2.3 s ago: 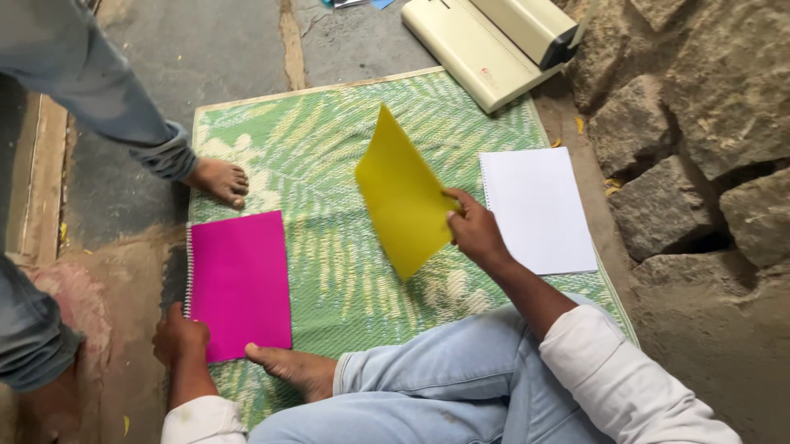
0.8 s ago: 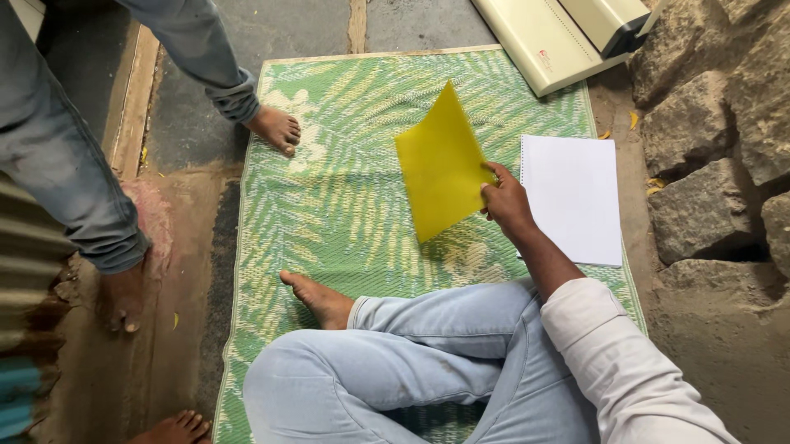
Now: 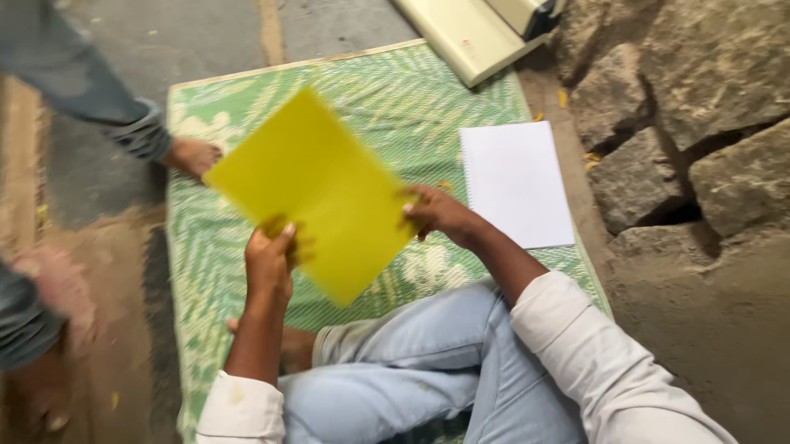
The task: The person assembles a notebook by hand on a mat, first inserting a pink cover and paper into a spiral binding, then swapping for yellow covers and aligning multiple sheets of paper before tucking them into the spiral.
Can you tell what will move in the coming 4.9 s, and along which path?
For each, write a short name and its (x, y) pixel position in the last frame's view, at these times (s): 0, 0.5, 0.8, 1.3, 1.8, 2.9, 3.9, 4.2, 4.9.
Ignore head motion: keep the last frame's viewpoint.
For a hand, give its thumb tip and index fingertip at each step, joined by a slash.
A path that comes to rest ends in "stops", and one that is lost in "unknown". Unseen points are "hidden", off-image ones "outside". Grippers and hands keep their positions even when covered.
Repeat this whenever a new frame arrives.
yellow plastic cover sheet: (316, 195) (304, 241) (304, 240) (304, 238) (286, 224) (387, 220) (412, 210) stops
yellow plastic cover sheet: (316, 195) (301, 243) (301, 242) (302, 240) (284, 226) (343, 231) (294, 240) (297, 239) (305, 241)
stack of punched white paper: (516, 185) (513, 189) (513, 188) (511, 187) (417, 166) (421, 203) (410, 210) stops
left hand: (290, 231)/(285, 219) (271, 246)/(267, 238) (273, 245)/(268, 236) (274, 243)/(270, 234) (256, 232)/(249, 225) (347, 218)/(354, 216) (267, 233)/(265, 225) (270, 232)/(268, 223) (274, 234)/(273, 226)
right hand: (403, 210)/(392, 197) (525, 182)/(567, 175) (525, 189)/(571, 181) (524, 187)/(550, 172) (468, 157)/(459, 133) (393, 221)/(386, 210) (438, 205)/(458, 188) (436, 204)/(460, 187) (432, 203)/(462, 181)

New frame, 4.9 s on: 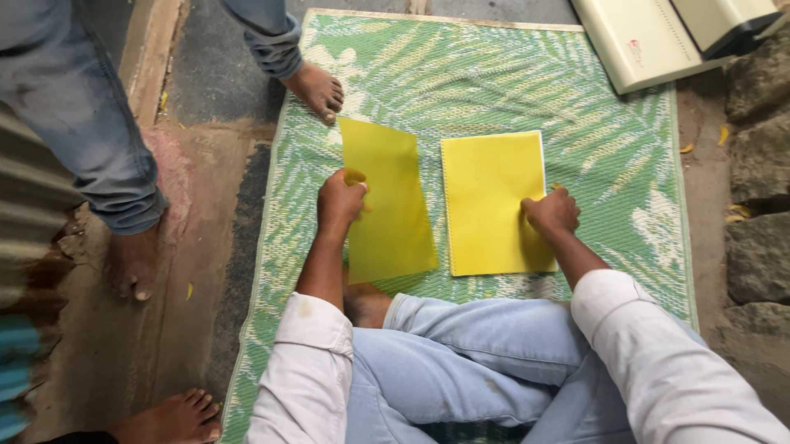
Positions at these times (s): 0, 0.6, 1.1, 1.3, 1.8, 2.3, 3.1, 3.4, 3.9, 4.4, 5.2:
yellow plastic cover sheet: (496, 203) (495, 204) (573, 85) (494, 150) (476, 204) (468, 206) (490, 195) hidden hidden hidden hidden
yellow plastic cover sheet: (388, 201) (387, 190) (380, 188) (410, 245) (405, 232) (414, 250) (484, 174) (469, 173) (467, 180) (497, 131) (449, 185)
stack of punched white paper: (497, 203) (498, 204) (577, 89) (497, 153) (479, 206) (471, 207) (503, 207) (482, 206) (480, 209) (500, 127) (453, 182)
left hand: (362, 185)/(362, 177) (359, 181)/(358, 168) (373, 200)/(405, 194) (484, 239)/(482, 234) (392, 218)/(371, 205) (399, 222)/(375, 211) (412, 176)/(418, 173) (404, 178)/(409, 186) (404, 178)/(410, 186) (421, 183)/(422, 166) (417, 200)/(420, 188)
right hand: (521, 203)/(560, 191) (521, 191)/(522, 186) (579, 128)/(590, 103) (511, 177)/(519, 163) (496, 205)/(500, 193) (493, 211)/(501, 193) (514, 164)/(514, 153) (524, 156)/(527, 150) (523, 160)/(528, 164) (543, 158)/(543, 147) (474, 209)/(472, 197)

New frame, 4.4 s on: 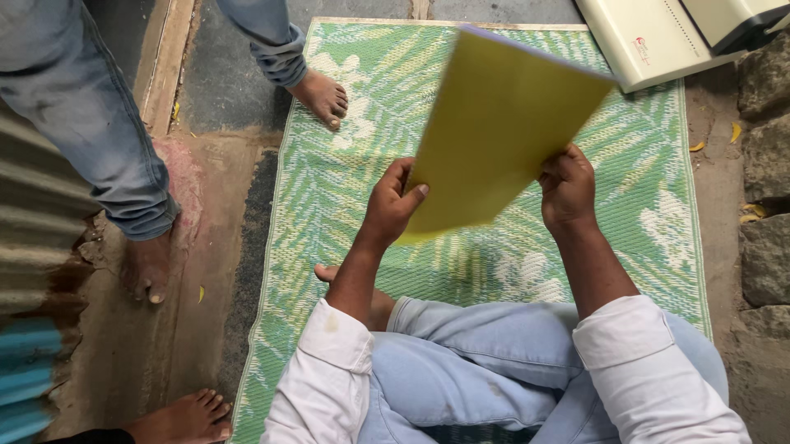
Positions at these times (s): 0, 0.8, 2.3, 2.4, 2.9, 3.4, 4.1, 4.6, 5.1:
yellow plastic cover sheet: hidden hidden hidden hidden (476, 146) (455, 176) (455, 184) (478, 190) (453, 171)
yellow plastic cover sheet: (500, 133) (453, 188) (419, 228) (442, 189) (467, 162) (495, 131) (485, 129) hidden hidden
stack of punched white paper: (502, 130) (457, 185) (406, 210) (427, 178) (478, 128) (460, 148) (459, 162) (478, 171) (453, 161)
left hand: (424, 187)/(425, 169) (422, 204)/(425, 191) (435, 210)/(435, 210) (427, 203)/(427, 205) (403, 179)/(404, 171) (405, 178)/(389, 164) (423, 182)/(418, 170) (407, 183)/(406, 163) (361, 160)/(357, 148)
right hand: (548, 160)/(548, 149) (478, 212)/(476, 200) (392, 305)/(388, 266) (430, 257)/(430, 217) (523, 168)/(532, 152) (501, 172)/(511, 150) (480, 192)/(493, 137) (529, 167)/(527, 152) (542, 142)/(551, 137)

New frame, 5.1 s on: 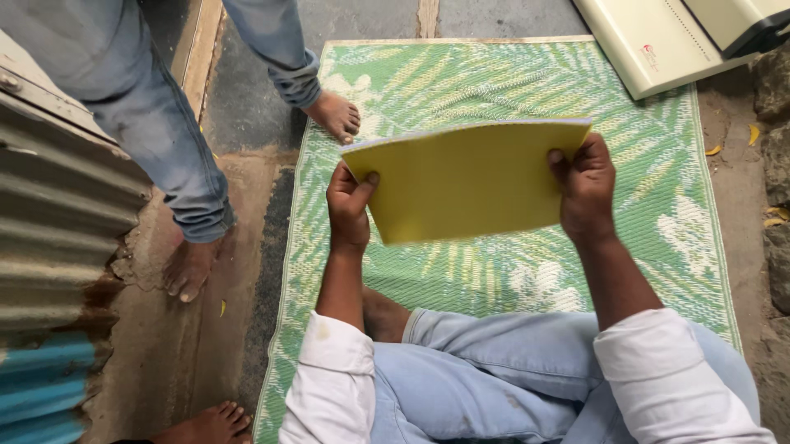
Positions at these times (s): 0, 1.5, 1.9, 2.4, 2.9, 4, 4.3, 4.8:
yellow plastic cover sheet: (464, 183) (452, 197) (458, 191) (458, 197) (460, 193) (443, 186) (442, 182) (452, 189)
stack of punched white paper: (464, 173) (452, 184) (457, 177) (457, 181) (460, 178) (444, 176) (442, 171) (452, 189)
left hand: (374, 174)/(370, 163) (383, 187)/(376, 172) (384, 186)/(381, 173) (374, 170)/(379, 168) (394, 185)/(387, 172) (364, 169)/(363, 164) (382, 180)/(376, 166) (360, 166)/(360, 155)
right hand: (553, 152)/(561, 146) (520, 189)/(525, 170) (530, 183)/(531, 172) (530, 190)/(529, 177) (529, 187)/(528, 173) (519, 181)/(526, 170) (511, 186)/(514, 176) (543, 160)/(547, 142)

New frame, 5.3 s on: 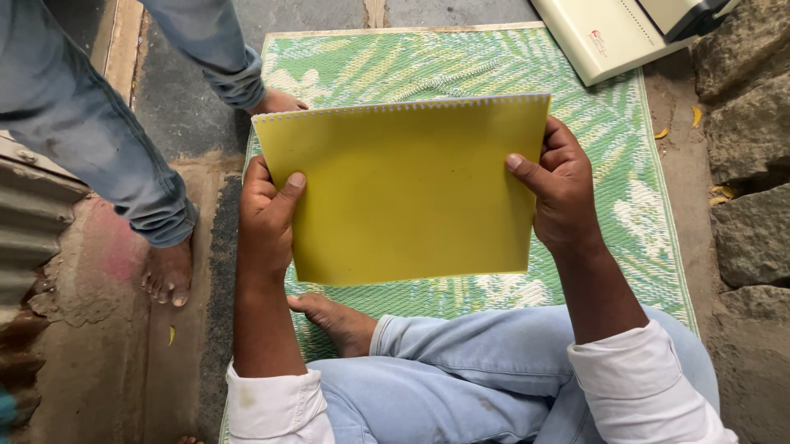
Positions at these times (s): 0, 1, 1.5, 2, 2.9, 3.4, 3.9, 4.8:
yellow plastic cover sheet: (407, 191) (404, 190) (405, 193) (412, 246) (373, 247) (410, 249) (409, 249) (375, 260)
stack of punched white paper: (407, 191) (404, 190) (405, 193) (412, 246) (426, 248) (410, 249) (409, 249) (420, 249)
left hand: (297, 171)/(298, 154) (299, 174)/(298, 157) (313, 181)/(310, 169) (356, 224)/(347, 214) (355, 227)/(343, 219) (355, 227)/(343, 221) (354, 227)/(340, 218) (357, 225)/(346, 223)
right hand: (510, 155)/(516, 118) (503, 160)/(513, 112) (498, 172)/(509, 130) (462, 231)/(485, 185) (405, 286)/(381, 256) (440, 238)/(467, 192) (443, 247)/(474, 201) (409, 227)/(408, 222)

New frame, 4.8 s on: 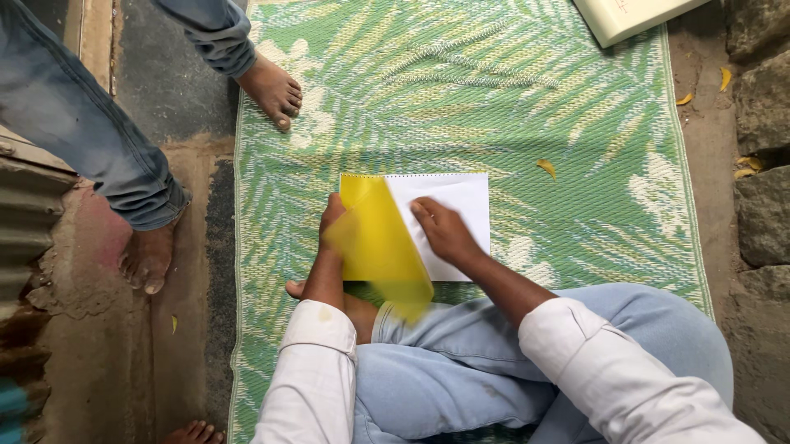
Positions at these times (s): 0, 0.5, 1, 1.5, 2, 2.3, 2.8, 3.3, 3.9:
yellow plastic cover sheet: (377, 241) (406, 224) (412, 225) (364, 202) (346, 218) (342, 214) (341, 227) (342, 227) (344, 220)
stack of punched white paper: (422, 228) (415, 228) (412, 225) (361, 192) (346, 208) stops
clear spiral binding coil: (467, 44) (467, 44) (468, 48) (468, 51) (469, 54) (484, 81) (718, 8) hidden hidden
clear spiral binding coil: (488, 76) (488, 76) (488, 76) (488, 76) (488, 76) (488, 76) (488, 76) (486, 72) (533, 123)
left hand: (357, 205)/(346, 203) (356, 206)/(344, 198) (360, 193)/(357, 180) (283, 179)/(299, 150) (278, 188)/(285, 160) (280, 187)/(286, 160) (270, 184)/(275, 160) (273, 186)/(281, 160) (281, 180)/(286, 157)
right hand: (410, 207)/(409, 202) (466, 184)/(482, 166) (442, 209)/(452, 165) (423, 187)/(413, 179) (521, 96)/(519, 80) (510, 101)/(515, 96) outside (544, 100)/(549, 73) (597, 174)/(598, 161)

